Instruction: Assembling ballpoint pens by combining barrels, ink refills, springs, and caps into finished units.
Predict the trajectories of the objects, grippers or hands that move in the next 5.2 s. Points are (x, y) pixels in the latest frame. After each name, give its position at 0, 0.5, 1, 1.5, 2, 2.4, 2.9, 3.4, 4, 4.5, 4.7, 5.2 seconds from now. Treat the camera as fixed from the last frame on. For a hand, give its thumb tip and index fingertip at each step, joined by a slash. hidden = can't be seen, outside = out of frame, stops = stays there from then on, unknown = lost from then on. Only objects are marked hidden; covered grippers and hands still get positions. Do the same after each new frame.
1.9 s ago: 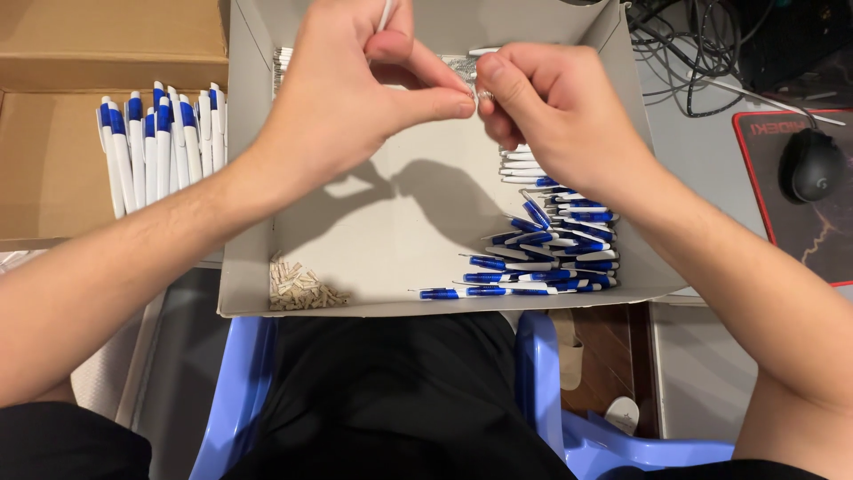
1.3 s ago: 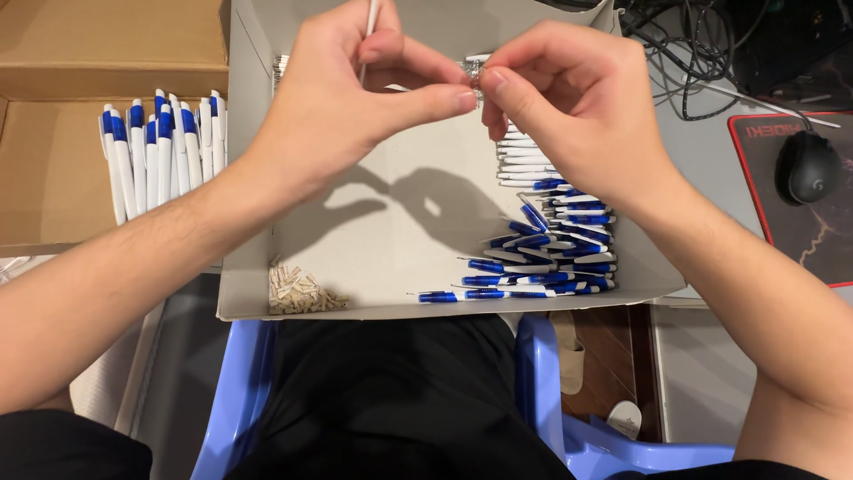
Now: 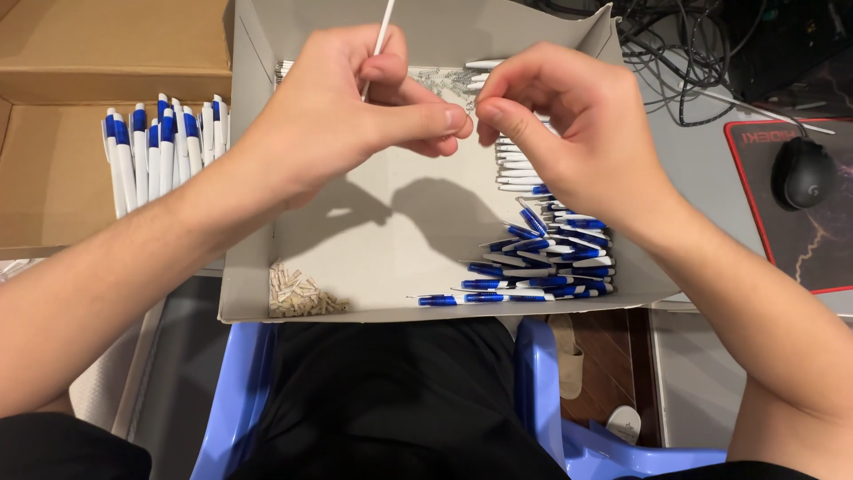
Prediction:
thin white ink refill: (384, 27) (381, 21) (450, 118) (462, 93) (483, 138) (433, 28) (457, 57) (468, 185) (435, 34) (402, 25) (422, 28) (451, 138)
small metal spring: (477, 107) (475, 112) (473, 113) (471, 104) (479, 105) (485, 108) (473, 128) (483, 130) (480, 110) (479, 120) stops
small metal spring: hidden hidden hidden (462, 101) (472, 107) (480, 109) (467, 128) (477, 130) (474, 110) (475, 120) stops
left hand: (467, 122)/(368, 88) (466, 124)/(366, 89) (450, 92)/(435, 114) (448, 95)/(425, 95) (438, 79)/(430, 111) (466, 104)/(407, 107) (482, 138)/(402, 112) (463, 107)/(435, 143) (466, 111)/(412, 110) (463, 123)/(382, 100) (459, 116)/(388, 105) (442, 87)/(428, 118)
right hand: (483, 104)/(487, 108) (472, 104)/(488, 107) (486, 115)/(485, 152) (471, 143)/(480, 103) (487, 85)/(501, 157) (489, 107)/(490, 130) (477, 131)/(482, 134) (490, 131)/(492, 169) (484, 113)/(489, 112) (491, 113)/(496, 124) (484, 115)/(484, 142) (490, 115)/(502, 182)

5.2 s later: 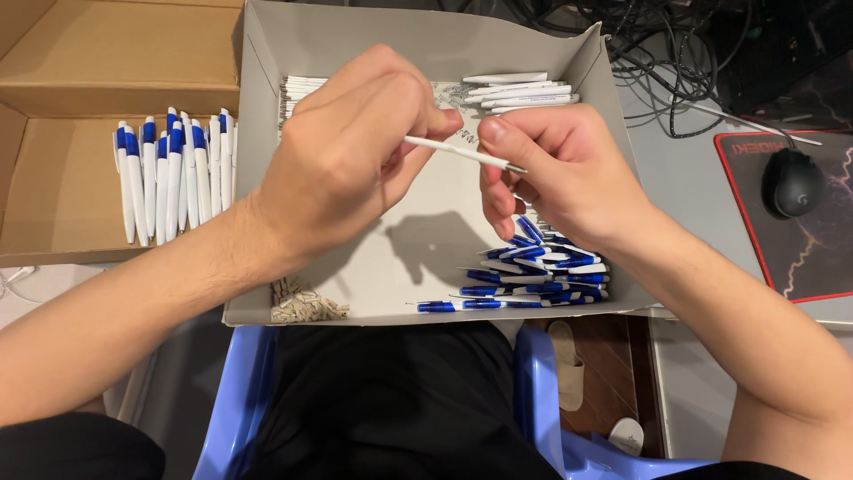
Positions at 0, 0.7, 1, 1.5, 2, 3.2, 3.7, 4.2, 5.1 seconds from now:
thin white ink refill: (446, 148) (428, 60) (381, 55) (417, 80) (380, 58) (418, 157) (416, 114) (420, 128) (443, 176)
small metal spring: (475, 136) (472, 140) (470, 146) (480, 148) (484, 141) (487, 154) (493, 150) (495, 151) (485, 163)
small metal spring: (464, 133) (450, 144) (461, 145) (470, 147) (468, 135) (473, 160) (473, 151) (455, 159) (459, 157)
left hand: (438, 101)/(424, 130) (465, 169)/(390, 134) (455, 147)/(374, 127) (467, 141)/(397, 143) (466, 151)/(374, 135) (457, 156)/(408, 167) (461, 154)/(380, 166) (467, 167)/(388, 168) (474, 180)/(404, 178)
right hand: (483, 127)/(496, 190) (477, 141)/(479, 141) (477, 143)/(481, 146) (492, 145)/(484, 185) (499, 131)/(493, 179) (497, 133)/(512, 192) (487, 157)/(491, 155) (492, 160)/(498, 148) (494, 148)/(503, 200)

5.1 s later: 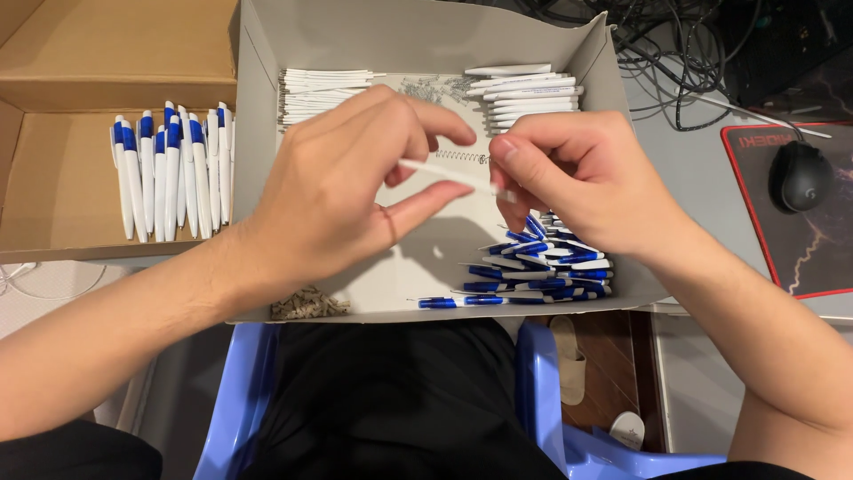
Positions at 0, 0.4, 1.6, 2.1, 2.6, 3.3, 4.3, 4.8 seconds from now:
thin white ink refill: (443, 173) (441, 162) (426, 127) (421, 132) (415, 163) (423, 174) (476, 135) (596, 92)
small metal spring: (485, 159) (486, 158) (495, 140) (497, 143) (489, 162) (485, 170) (555, 110) (587, 83)
small metal spring: (457, 155) (469, 156) (404, 183) (377, 308) stops
left hand: (473, 177)/(402, 175) (453, 161)/(419, 173) (383, 163)/(404, 157) (402, 135)/(377, 158) (386, 168)/(392, 188) (395, 178)/(395, 200) (465, 178)/(472, 174) (446, 71)/(454, 79)
right hand: (494, 144)/(503, 197) (495, 158)/(491, 168) (514, 148)/(500, 149) (524, 151)/(499, 152) (501, 166)/(504, 167) (497, 174)/(498, 175) (490, 102)/(473, 118) (589, 92)/(558, 95)

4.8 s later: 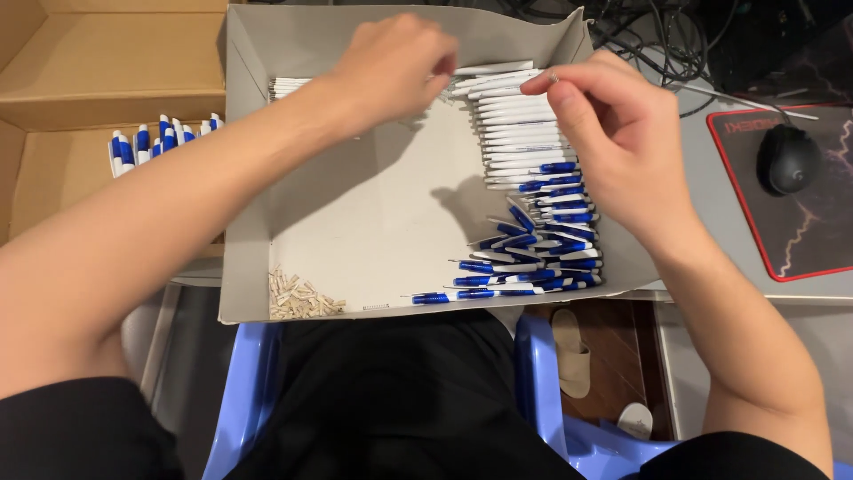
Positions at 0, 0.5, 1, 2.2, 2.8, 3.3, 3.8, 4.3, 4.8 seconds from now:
thin white ink refill: (562, 85) (593, 102) (590, 92) (445, 129) (418, 167) hidden hidden hidden hidden
small metal spring: (553, 77) (582, 96) (580, 84) (412, 149) (397, 184) hidden hidden hidden hidden
white pen barrel: (496, 79) (531, 69) (531, 76) (342, 193) (353, 208) (351, 213) (350, 218) (300, 142) (268, 136)
left hand: (427, 72)/(436, 80) (493, 76)/(499, 82) (496, 87)/(502, 84) (339, 223)/(336, 224) (341, 227)/(339, 230) (345, 228)/(346, 229) (364, 238)/(362, 223) (333, 159)/(350, 125) (308, 149)/(327, 115)
right hand: (556, 85)/(528, 90) (600, 106)/(567, 82) (601, 104)/(570, 70) (446, 122)/(424, 138) (456, 141)/(397, 165) (447, 165)/(391, 179) (391, 204)/(379, 189) (374, 276)/(354, 260) (285, 274)/(299, 283)

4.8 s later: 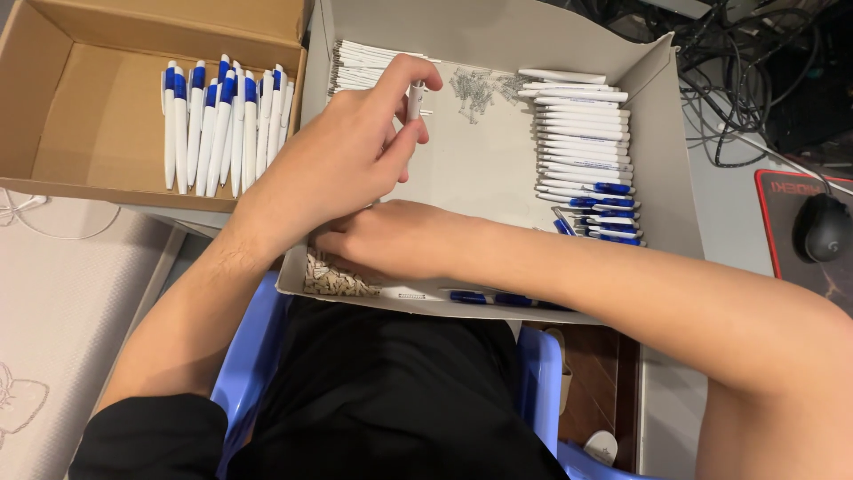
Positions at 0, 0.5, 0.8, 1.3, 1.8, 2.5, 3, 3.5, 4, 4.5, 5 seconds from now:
white pen barrel: (413, 109) (405, 109) (415, 174) (419, 174) (411, 150) (433, 147) (448, 167) (450, 173) (456, 184) (449, 181) (461, 209)
small beige click insert: hidden hidden (461, 174) (457, 179) (456, 156) (484, 160) (495, 181) (489, 189) (505, 193) hidden hidden
blue pen cap with white clip: hidden hidden hidden (534, 270) (522, 263) (548, 156) (534, 175) (529, 186) (531, 190) (527, 187) (527, 184)
left hand: (408, 127)/(436, 96) (403, 127)/(415, 113) (451, 180)/(444, 176) (452, 193)/(447, 183) (444, 158)/(442, 157) (468, 161)/(468, 161) (474, 184)/(479, 178) (473, 199)/(473, 188) (487, 185)/(501, 190) (497, 181)/(497, 196) (490, 187)/(484, 198)
right hand: (338, 249)/(350, 262) (417, 216)/(427, 210) (478, 178)/(475, 184) (474, 185)/(469, 201) (505, 284)/(515, 266) (521, 167)/(531, 151) (506, 186)/(506, 173) (499, 192)/(498, 179) (500, 206)/(498, 184) stops

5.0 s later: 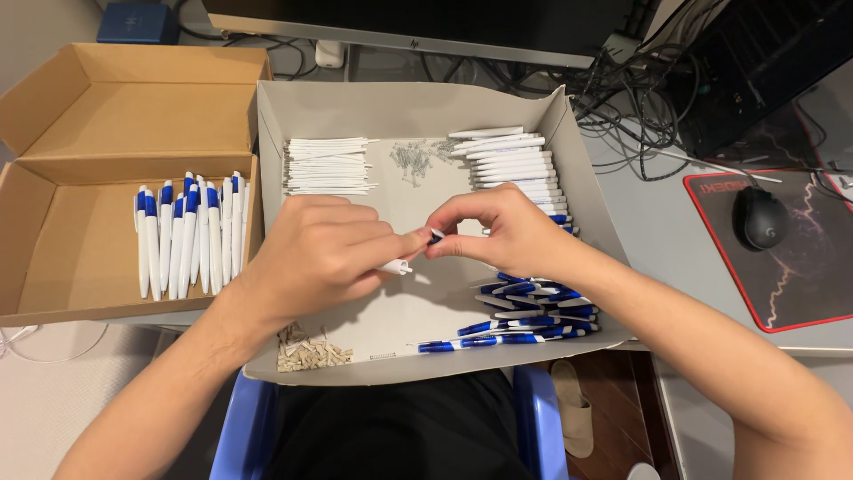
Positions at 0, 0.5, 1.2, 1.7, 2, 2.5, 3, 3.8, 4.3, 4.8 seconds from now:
white pen barrel: (389, 267) (389, 257) (397, 210) (424, 231) (406, 197) (353, 219) (365, 228) (354, 219) (382, 204) (398, 222)
blue pen cap with white clip: (435, 236) (436, 226) (449, 189) (456, 185) (462, 181) (430, 227) (430, 233) (437, 221) (459, 201) (451, 217)
left hand: (410, 243)/(409, 253) (410, 236)/(418, 241) (399, 239)/(404, 249) (419, 251)/(416, 234) (411, 217)/(416, 214) (396, 219)/(412, 217) (409, 230)/(424, 233) (421, 227)/(432, 216) (393, 211)/(403, 201) (405, 228)/(417, 228)
right hand: (427, 252)/(424, 237) (427, 244)/(419, 235) (443, 203)/(431, 189) (451, 200)/(441, 188) (456, 192)/(447, 184) (432, 242)/(424, 236) (429, 245)/(427, 241) (432, 234)/(429, 230) (447, 205)/(434, 194) (443, 220)/(428, 209)

